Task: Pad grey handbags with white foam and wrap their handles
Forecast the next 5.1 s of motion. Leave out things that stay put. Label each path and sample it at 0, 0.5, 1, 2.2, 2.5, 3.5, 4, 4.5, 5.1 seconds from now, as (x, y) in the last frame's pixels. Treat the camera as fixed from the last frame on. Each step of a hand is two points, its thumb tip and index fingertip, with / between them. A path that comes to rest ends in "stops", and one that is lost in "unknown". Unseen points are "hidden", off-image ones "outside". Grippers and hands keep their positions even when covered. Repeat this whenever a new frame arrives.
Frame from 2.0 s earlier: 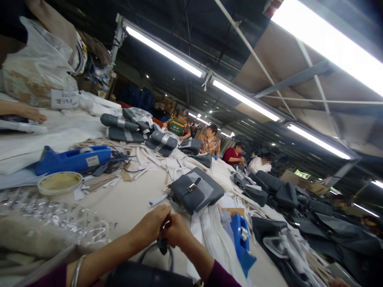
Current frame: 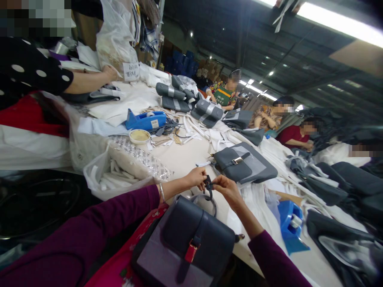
grey handbag with buckle flap: (184, 247) (184, 247) (184, 247) (184, 247) (184, 247) (191, 249) (193, 246) (193, 254) (192, 248)
grey leather tag with strap: (208, 183) (212, 183) (210, 184) (213, 185) (211, 185) (232, 181) stops
left hand: (206, 179)/(208, 178) (210, 178)/(213, 178) (210, 180)/(213, 180) (214, 181)/(215, 180) (212, 182)/(216, 180) (210, 195)/(215, 198) (215, 195)/(218, 199) (214, 200)/(215, 195) (214, 195)/(217, 197)
right hand: (213, 186)/(215, 185) (216, 181)/(216, 181) (214, 180)/(213, 178) (218, 182)/(219, 183) (216, 186)/(215, 188) (227, 182)/(224, 184) (228, 180)/(224, 182) (227, 181)/(226, 183) (226, 180)/(223, 181)

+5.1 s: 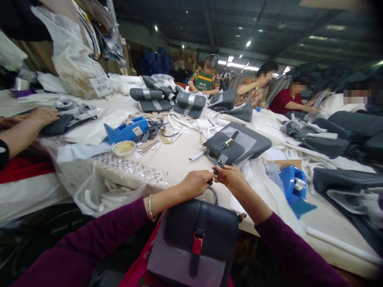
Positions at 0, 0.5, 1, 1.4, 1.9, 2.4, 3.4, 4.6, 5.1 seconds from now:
grey leather tag with strap: (220, 165) (207, 175) (203, 180) (204, 174) (201, 179) (202, 180) (204, 175) (226, 174) (229, 175)
left hand: (208, 185)/(211, 186) (204, 177)/(205, 177) (202, 176)/(201, 176) (204, 172)/(203, 172) (198, 176)/(202, 173) (199, 174)/(202, 176) (201, 181)/(204, 177) (193, 187)/(199, 187) (192, 186)/(194, 187)
right hand: (215, 167)/(214, 169) (205, 182)/(211, 182) (209, 187)/(210, 188) (202, 182)/(208, 184) (205, 181)/(204, 181) (206, 182)/(206, 185) (205, 174)/(210, 181) (221, 183)/(224, 182) (222, 185)/(224, 181)

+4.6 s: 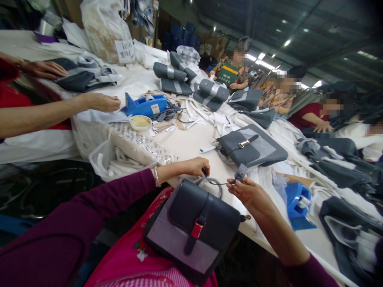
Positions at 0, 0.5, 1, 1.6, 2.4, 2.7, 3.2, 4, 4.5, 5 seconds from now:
grey leather tag with strap: (241, 173) (243, 175) (233, 187) (225, 176) (219, 165) (223, 164) (220, 165) (218, 162) (211, 160) (231, 154)
right hand: (235, 180)/(236, 180) (235, 182)/(237, 179) (233, 186)/(235, 186) (231, 186)/(225, 172) (220, 166)/(219, 173) (220, 166)/(217, 169) (216, 166)/(219, 166) (217, 165)/(220, 165) (218, 170)/(218, 170) (224, 165)/(225, 172)

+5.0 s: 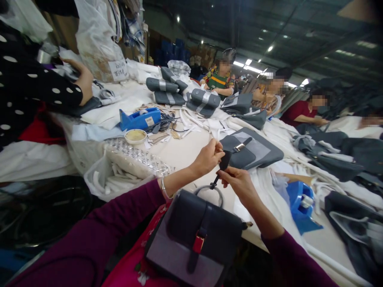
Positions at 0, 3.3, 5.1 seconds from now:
thin white wrapping sheet: hidden (103, 115) (80, 124)
left hand: (222, 157)/(222, 152) (101, 131)/(99, 130) (100, 143)/(103, 141)

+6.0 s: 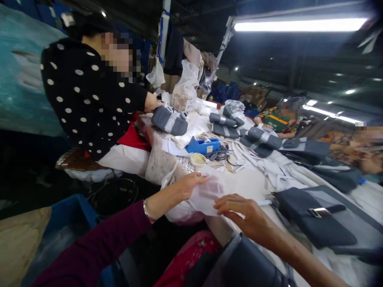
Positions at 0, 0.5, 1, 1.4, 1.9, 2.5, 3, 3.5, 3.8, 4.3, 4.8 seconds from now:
grey leather tag with strap: hidden outside outside (307, 283) outside outside (285, 277) (266, 244) (263, 224) (273, 229) (271, 227)
thin white wrapping sheet: (211, 191) (254, 239) (242, 251) outside outside outside (288, 284) (271, 238) (270, 224) (277, 226) (275, 222)
left hand: (212, 178)/(213, 182) (247, 205)/(257, 213) (242, 218)/(250, 220) (271, 262)/(271, 265) unknown
right hand: (226, 212)/(219, 218) (280, 234)/(283, 246) outside (318, 286)/(295, 271) outside/(315, 277) outside (301, 275)/(288, 248) (290, 251)/(283, 257) (289, 240)/(284, 251) (294, 245)/(282, 248) (290, 238)/(276, 236)

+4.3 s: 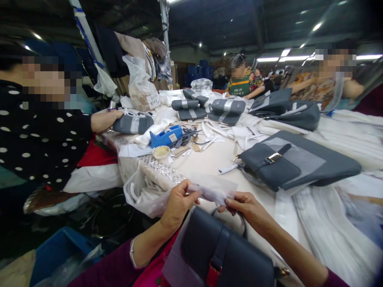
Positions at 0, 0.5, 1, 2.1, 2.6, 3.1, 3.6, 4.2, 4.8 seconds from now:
thin white wrapping sheet: (212, 190) (210, 187) (212, 188) (212, 196) (204, 202) (221, 209) (219, 213) (218, 210) (221, 212)
left hand: (203, 193)/(195, 195) (202, 192)/(193, 192) (205, 190)/(202, 191) (196, 197)/(200, 201) (197, 188)/(207, 183) (215, 213)/(221, 201) (215, 219)/(222, 204) (217, 216)/(219, 207) (219, 215)/(221, 208)
right hand: (225, 201)/(221, 207) (221, 197)/(217, 199) (222, 197)/(217, 201) (233, 188)/(221, 198) (222, 207)/(220, 206) (223, 219)/(225, 206) (224, 220)/(226, 211) (221, 219)/(221, 212) (227, 219)/(230, 207)

